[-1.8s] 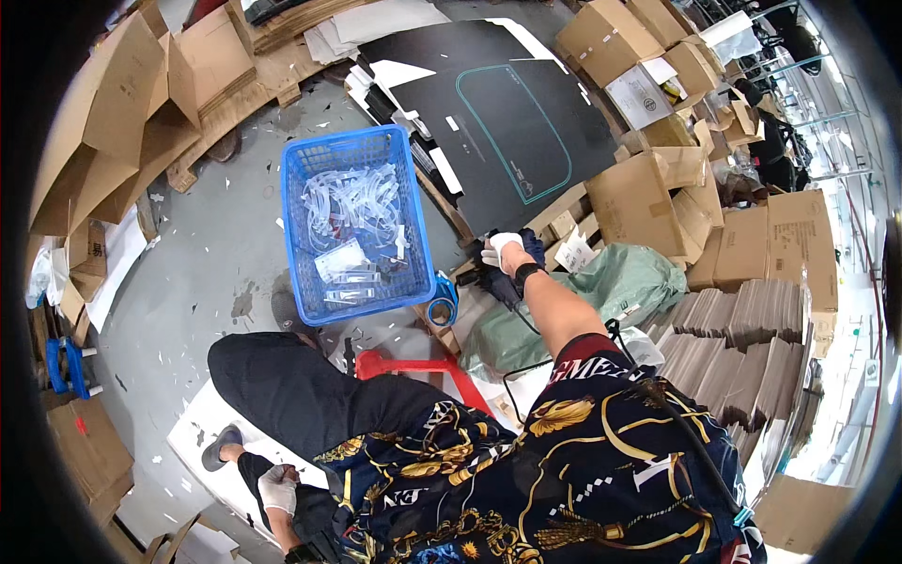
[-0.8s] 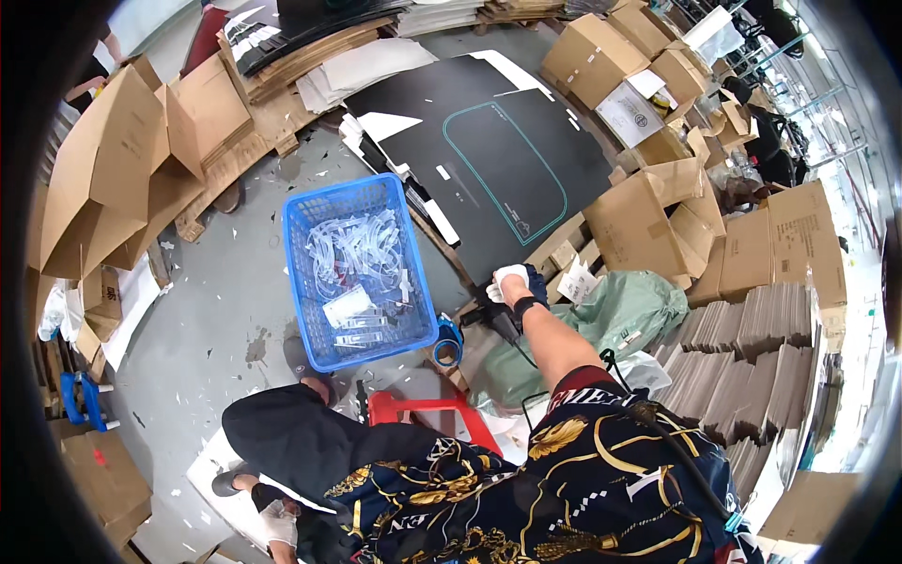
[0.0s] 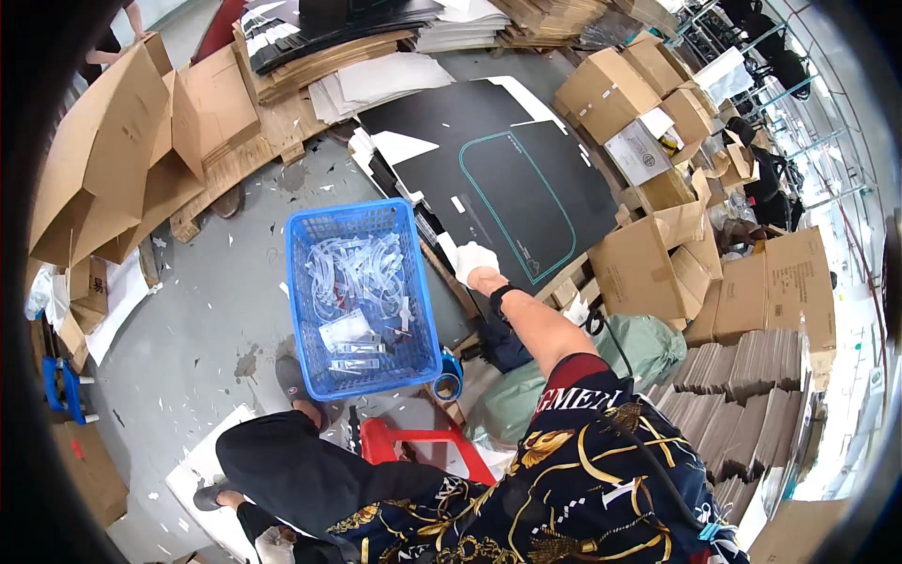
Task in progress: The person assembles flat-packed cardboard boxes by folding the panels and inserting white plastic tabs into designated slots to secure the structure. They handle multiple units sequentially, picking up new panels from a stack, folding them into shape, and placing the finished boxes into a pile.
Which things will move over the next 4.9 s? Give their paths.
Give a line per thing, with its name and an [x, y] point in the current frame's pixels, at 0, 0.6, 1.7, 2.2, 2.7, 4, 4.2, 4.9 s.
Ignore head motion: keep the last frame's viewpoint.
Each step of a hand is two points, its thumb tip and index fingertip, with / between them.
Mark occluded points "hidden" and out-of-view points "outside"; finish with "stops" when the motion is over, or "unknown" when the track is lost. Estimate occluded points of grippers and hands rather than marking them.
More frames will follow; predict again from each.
black printed cardboard box with white interior: [507, 203] [502, 223] hidden hidden hidden hidden hidden hidden
left hand: [285, 531]/[288, 533] [287, 527]/[290, 530] [264, 490]/[237, 457] unknown
right hand: [465, 262]/[466, 258] [468, 287]/[470, 285] [373, 492]/[358, 457] [285, 321]/[280, 297] [197, 290]/[192, 259] outside unknown

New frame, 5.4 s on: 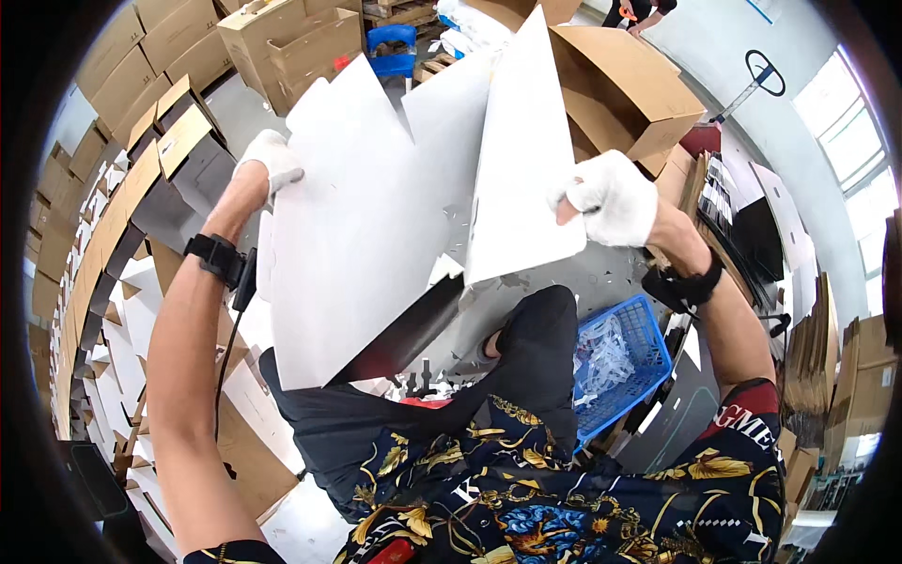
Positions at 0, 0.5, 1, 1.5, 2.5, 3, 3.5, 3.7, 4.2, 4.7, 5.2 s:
black printed cardboard box with white interior: [423, 233] [382, 263] [399, 256] [415, 262] [401, 274] [422, 263] [420, 255] [428, 253] [412, 264] [412, 258] [415, 282]
left hand: [296, 171]/[286, 171] [296, 179]/[293, 181] [306, 204]/[305, 211] [319, 202]/[320, 213] [309, 217]/[306, 221] [351, 132]/[334, 114] [433, 147]/[434, 125] [437, 175]/[441, 162] [387, 226]/[384, 207] [395, 218]/[391, 214] [424, 217]/[422, 217]
right hand: [578, 222]/[568, 224] [524, 369]/[516, 367] [542, 310]/[538, 306] [450, 385]/[440, 361] [430, 367]/[426, 349] [445, 385]/[450, 383] [433, 395]/[430, 393] [445, 400]/[437, 395] [456, 403]/[452, 394] [431, 372]/[419, 358] [507, 343]/[530, 289]

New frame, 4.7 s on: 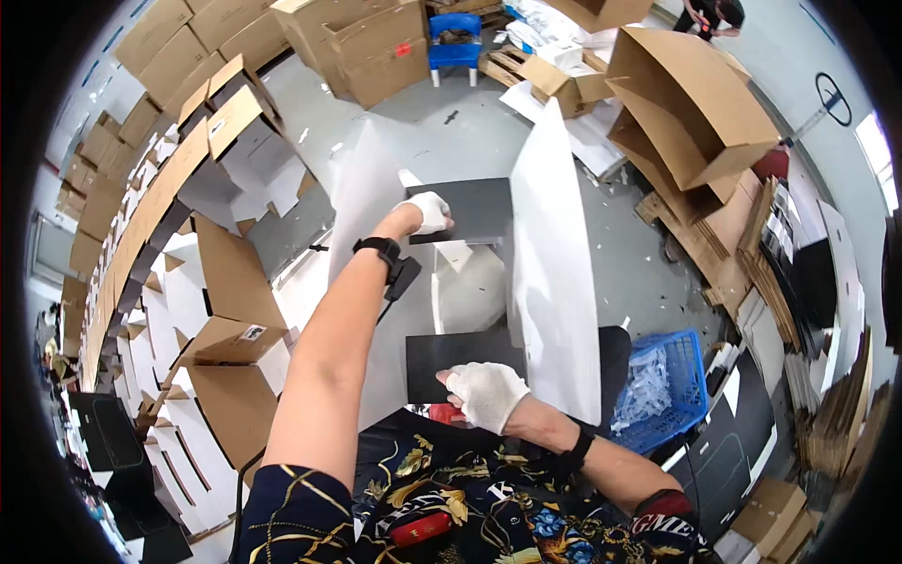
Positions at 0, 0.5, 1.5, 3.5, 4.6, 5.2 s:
black printed cardboard box with white interior: [462, 275] [444, 296] hidden hidden [475, 266] [463, 282]
translucent plastic handle strap: hidden hidden hidden hidden [655, 379] [638, 223]
left hand: [450, 226]/[446, 221] [479, 233]/[478, 232] unknown
right hand: [464, 400]/[454, 383] [543, 397]/[578, 343] [581, 404]/[579, 404] [615, 393]/[612, 394] [651, 378]/[648, 378] [634, 278]/[627, 270]

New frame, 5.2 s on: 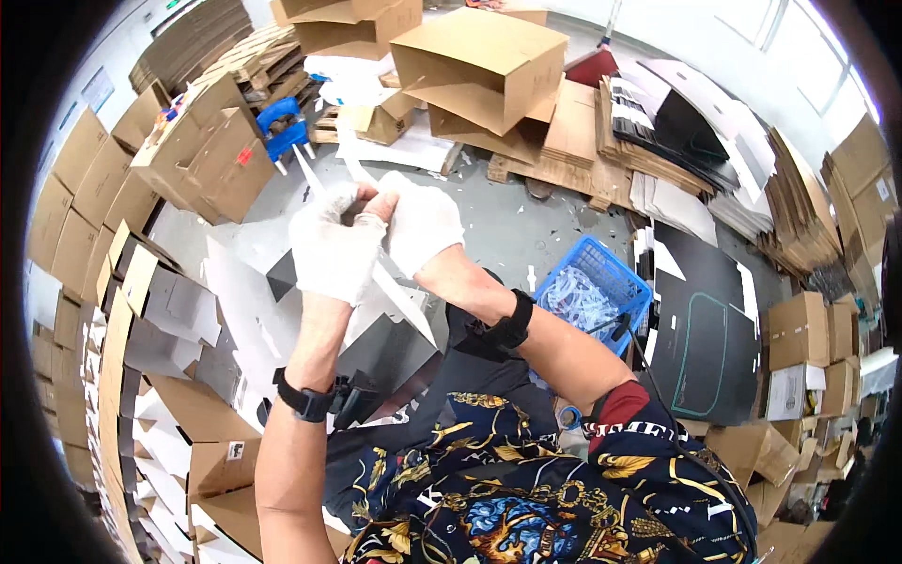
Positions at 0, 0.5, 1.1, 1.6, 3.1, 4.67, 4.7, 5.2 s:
black printed cardboard box with white interior: [345, 310] [345, 310] [345, 310] [345, 310] [328, 301] [326, 332] [330, 329] [342, 306]
translucent plastic handle strap: [358, 172] [395, 163] [390, 180] [302, 179] [356, 198] [350, 253] [353, 248] [360, 250]
flat white plastic backing tab: [327, 195] [256, 220] [283, 252] [308, 242] [301, 245] hidden hidden hidden
left hand: [387, 198]/[378, 197] [225, 211]/[232, 203] [275, 226]/[282, 221] [310, 209]/[317, 199] [303, 202]/[308, 209] [345, 253]/[353, 255] [344, 253]/[351, 254] [343, 251]/[344, 249]
right hand: [379, 206]/[380, 206] [413, 195]/[406, 193] [398, 194]/[394, 191] [314, 197]/[311, 193] [359, 203]/[353, 215] [350, 244]/[351, 244] stops

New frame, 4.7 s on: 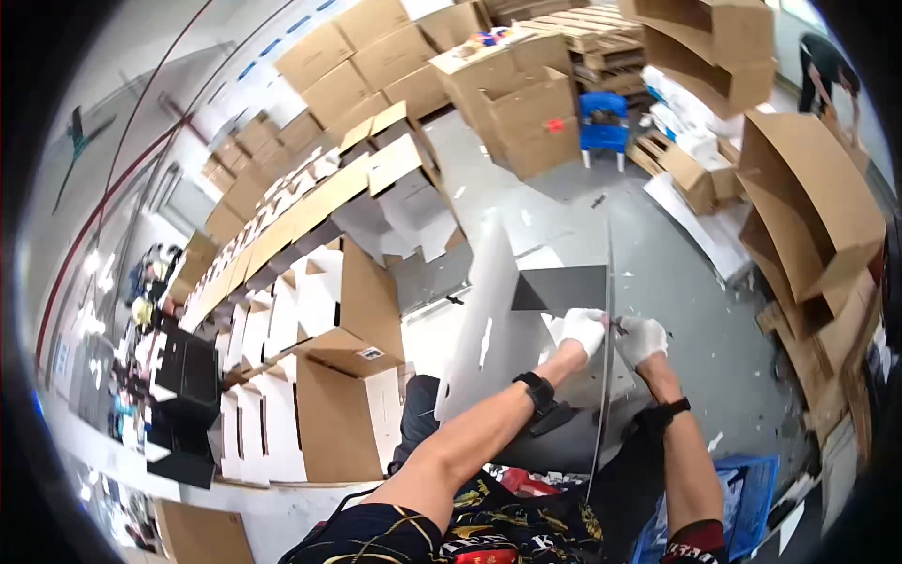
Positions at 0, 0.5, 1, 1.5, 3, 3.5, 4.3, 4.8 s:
black printed cardboard box with white interior: [543, 360] [555, 352] [545, 352] [559, 370] [551, 369] [555, 368] [558, 368] [554, 360]
translucent plastic handle strap: [620, 326] [624, 334] [629, 344] [633, 353] [619, 342] [629, 341] [628, 342] [622, 345]
flat white plastic backing tab: hidden hidden [601, 346] [604, 363] hidden [572, 379] [590, 372] hidden
left hand: [609, 320]/[613, 325] [610, 317]/[611, 314] [612, 334]/[615, 335] [602, 365]/[601, 357] [580, 361]/[585, 364] [591, 367]/[593, 365] [602, 381]/[605, 374] [595, 372]/[600, 369]
right hand: [620, 323]/[622, 321] [620, 314]/[625, 315] [624, 352]/[622, 339] [631, 378]/[630, 369] [616, 374]/[615, 369] [623, 375]/[621, 371] [625, 374]/[618, 369] [619, 389]/[611, 378]

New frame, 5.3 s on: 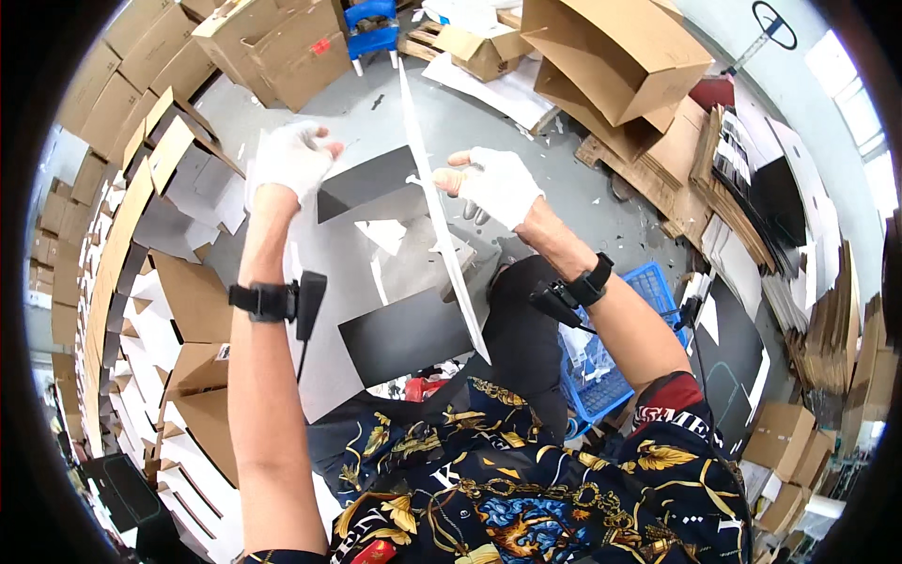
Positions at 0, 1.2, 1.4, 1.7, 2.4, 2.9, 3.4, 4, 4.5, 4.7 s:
black printed cardboard box with white interior: [388, 261] [370, 214] [364, 217] [369, 213] [373, 229] [365, 235] [368, 242] [390, 268] [400, 269] [351, 232]
translucent plastic handle strap: hidden hidden hidden hidden hidden hidden hidden [380, 200] [384, 196] [346, 175]
flat white plastic backing tab: hidden hidden hidden hidden hidden hidden hidden [381, 207] [384, 202] [347, 181]
left hand: [335, 157]/[320, 142] [273, 271]/[257, 257] [262, 255]/[257, 234] [267, 246]/[265, 236] [277, 296]/[272, 290] [276, 327]/[275, 319] [223, 267]/[226, 257] [303, 295]/[300, 293] [309, 307]/[303, 310] [273, 294]/[273, 295]
right hand: [439, 189]/[452, 186] [399, 118]/[399, 116] [408, 126]/[405, 106] [466, 273]/[452, 242] [513, 177]/[505, 148] [472, 101]/[461, 69] [506, 100]/[511, 89] [495, 240]/[507, 241] [481, 157]/[488, 152] [446, 100]/[437, 76]

